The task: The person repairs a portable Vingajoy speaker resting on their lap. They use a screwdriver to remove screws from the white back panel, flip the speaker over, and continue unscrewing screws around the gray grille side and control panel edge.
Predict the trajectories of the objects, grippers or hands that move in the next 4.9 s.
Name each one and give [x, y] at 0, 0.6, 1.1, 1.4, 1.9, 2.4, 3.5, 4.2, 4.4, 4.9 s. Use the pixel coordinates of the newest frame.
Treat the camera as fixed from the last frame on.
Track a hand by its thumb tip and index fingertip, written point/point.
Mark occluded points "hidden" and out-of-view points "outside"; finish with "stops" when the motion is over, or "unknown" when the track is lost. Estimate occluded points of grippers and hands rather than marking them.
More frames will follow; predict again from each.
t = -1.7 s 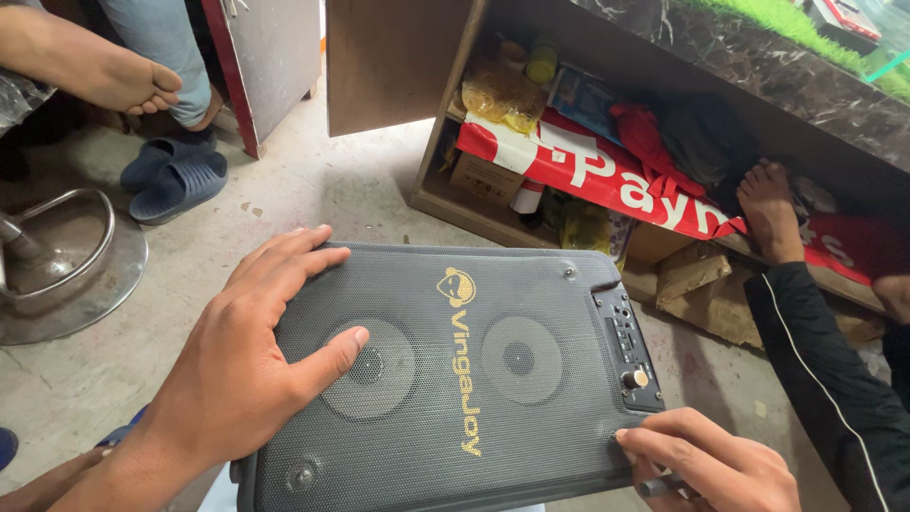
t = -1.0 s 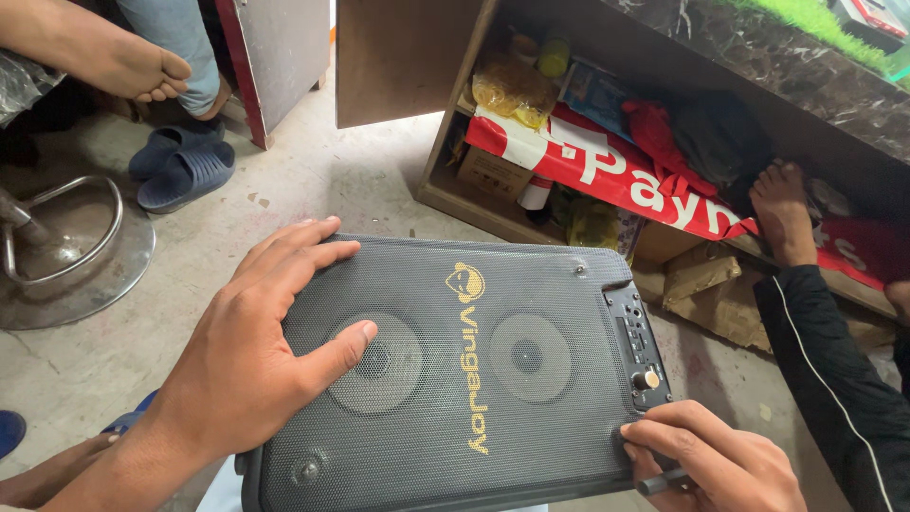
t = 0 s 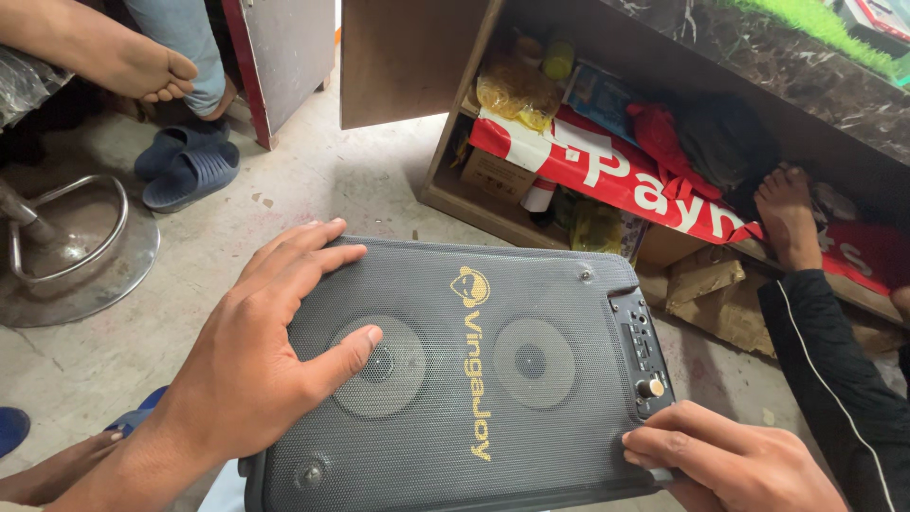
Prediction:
thin black screwdriver: [667, 459] [657, 423] [715, 340] [646, 260] [625, 263] [625, 256] [642, 229] [635, 253] [635, 254] [611, 311]
small metal screw: [586, 274] [586, 274] [586, 274] [586, 274] [586, 270] [589, 270] [590, 270] [582, 274] [556, 316] [553, 311]
left hand: [369, 337]/[353, 255] [389, 376]/[361, 249] [394, 398]/[362, 252] [396, 398]/[363, 251] [401, 395]/[367, 251] [403, 398]/[371, 255] [401, 400]/[370, 257] [401, 398]/[369, 257] [397, 397]/[364, 254] [397, 401]/[362, 251]
right hand: [661, 475]/[642, 445] [627, 455]/[643, 430] [667, 345]/[668, 332] [604, 264]/[605, 259] [596, 279]/[596, 263] [599, 276]/[596, 273] [597, 264]/[580, 227] [591, 262]/[580, 268] [593, 262]/[579, 265] [565, 335]/[556, 299]

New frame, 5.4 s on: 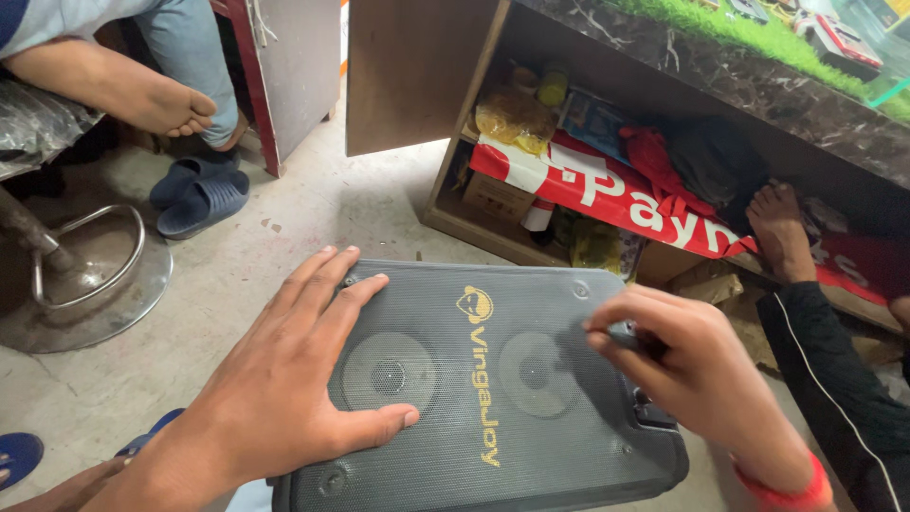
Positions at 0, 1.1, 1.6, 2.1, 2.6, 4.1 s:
thin black screwdriver: [643, 338] hidden hidden [644, 314] [651, 303] [628, 300]
left hand: [405, 419]/[374, 278] [541, 386]/[498, 260] [533, 422]/[517, 273] [538, 424]/[508, 279] [548, 421]/[511, 286] [550, 412]/[511, 281]
right hand: [601, 351]/[599, 335] [655, 463]/[663, 466] [650, 456]/[657, 445] [613, 321]/[607, 309] [601, 311]/[594, 300] [600, 307]/[590, 286]

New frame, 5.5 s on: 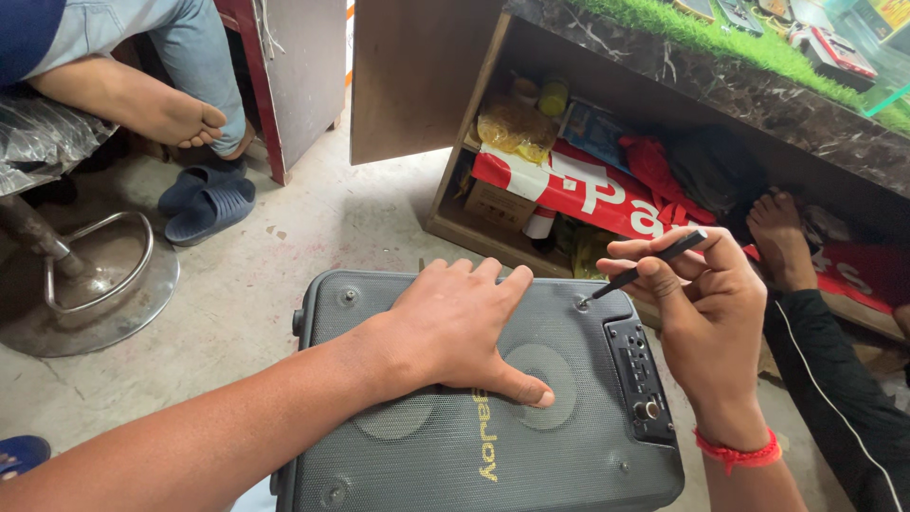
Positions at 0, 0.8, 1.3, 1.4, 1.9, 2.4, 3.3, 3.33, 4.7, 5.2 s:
thin black screwdriver: [644, 266] [613, 256] [595, 252] [599, 255] [574, 281] [584, 278] [579, 287] [580, 286] [578, 297] [579, 295]
small metal screw: [583, 304] [573, 298] [568, 297] [568, 297] [560, 297] [560, 297] [564, 299] [564, 297] [572, 300] [573, 300]
left hand: [540, 412]/[507, 282] [530, 394]/[500, 272] [525, 390]/[496, 272] [524, 390]/[496, 272] [514, 391]/[492, 268] [515, 390]/[494, 268] [521, 398]/[498, 276] [521, 398]/[498, 275] [531, 403]/[502, 277] [530, 402]/[503, 277]
right hand: [644, 257]/[653, 245] [631, 245]/[629, 203] [594, 237]/[610, 196] [606, 241]/[616, 207] [616, 279]/[602, 270] [608, 286]/[606, 254] [613, 287]/[647, 274] [616, 289]/[643, 274] [620, 298]/[616, 280] [617, 294]/[619, 280]

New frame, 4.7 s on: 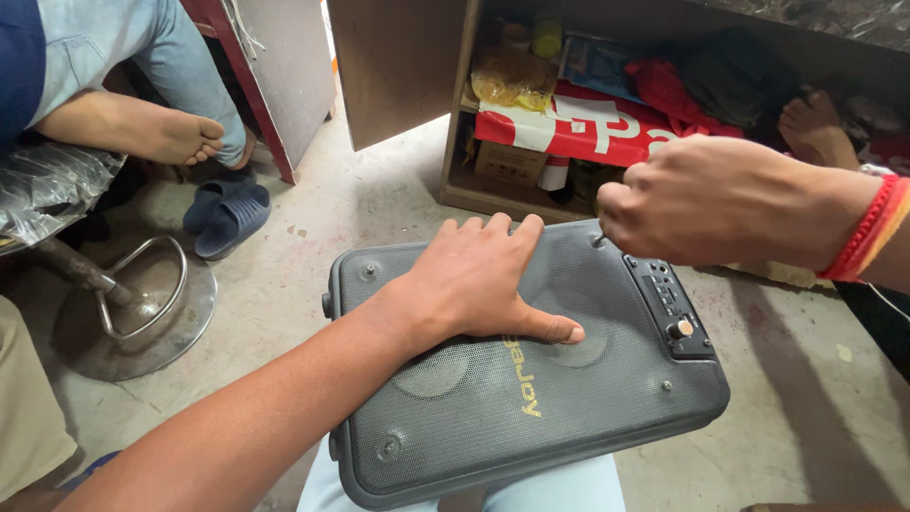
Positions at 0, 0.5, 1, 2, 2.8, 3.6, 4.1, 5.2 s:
thin black screwdriver: [603, 238] [604, 236] [609, 229] hidden [607, 227] [616, 223] hidden hidden
right hand: [646, 230]/[640, 214] [642, 227]/[643, 212] [643, 224]/[631, 210] [646, 224]/[648, 214] [636, 229]/[632, 213] [634, 234]/[653, 210] [629, 224]/[641, 221] [737, 289]/[712, 273]

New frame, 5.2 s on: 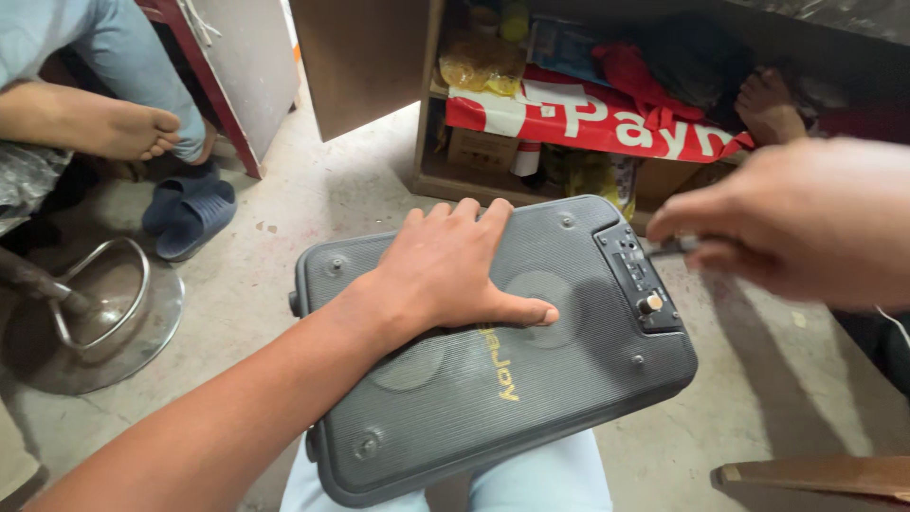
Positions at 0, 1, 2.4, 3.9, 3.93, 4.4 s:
right hand: [700, 267]/[676, 252] [724, 385]/[694, 356] [744, 377]/[707, 329] [715, 359]/[729, 348] [712, 362]/[722, 342] [711, 355]/[727, 348]

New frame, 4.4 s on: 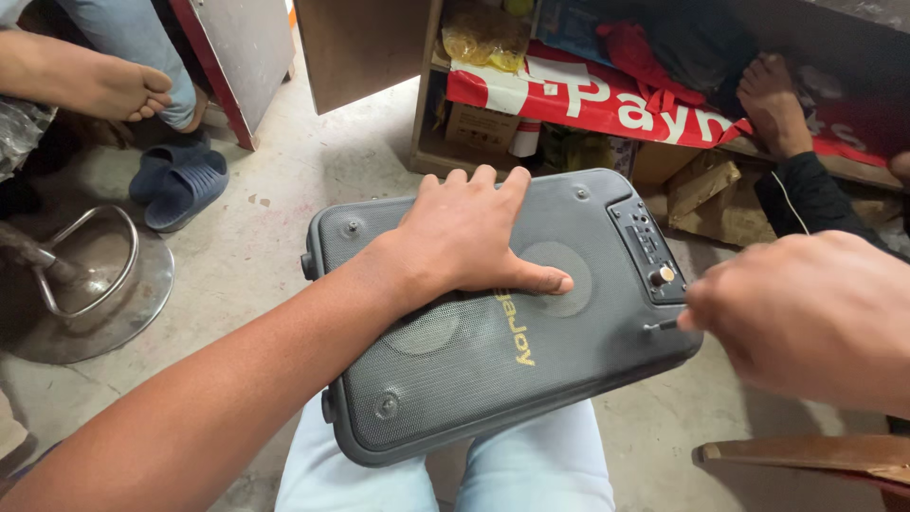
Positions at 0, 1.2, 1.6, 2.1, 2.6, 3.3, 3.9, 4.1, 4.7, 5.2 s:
thin black screwdriver: [668, 324] [665, 328] [666, 326] [669, 327] [667, 329] [687, 327] [671, 330] [685, 326] [668, 334] [669, 330]
right hand: [714, 334]/[729, 327] [705, 338]/[743, 332] [729, 343]/[708, 308] [730, 355]/[712, 316] [699, 337]/[725, 333] [684, 344]/[717, 332] [708, 345]/[726, 333] [708, 349]/[714, 322] [730, 351]/[737, 343] [750, 341]/[713, 304]

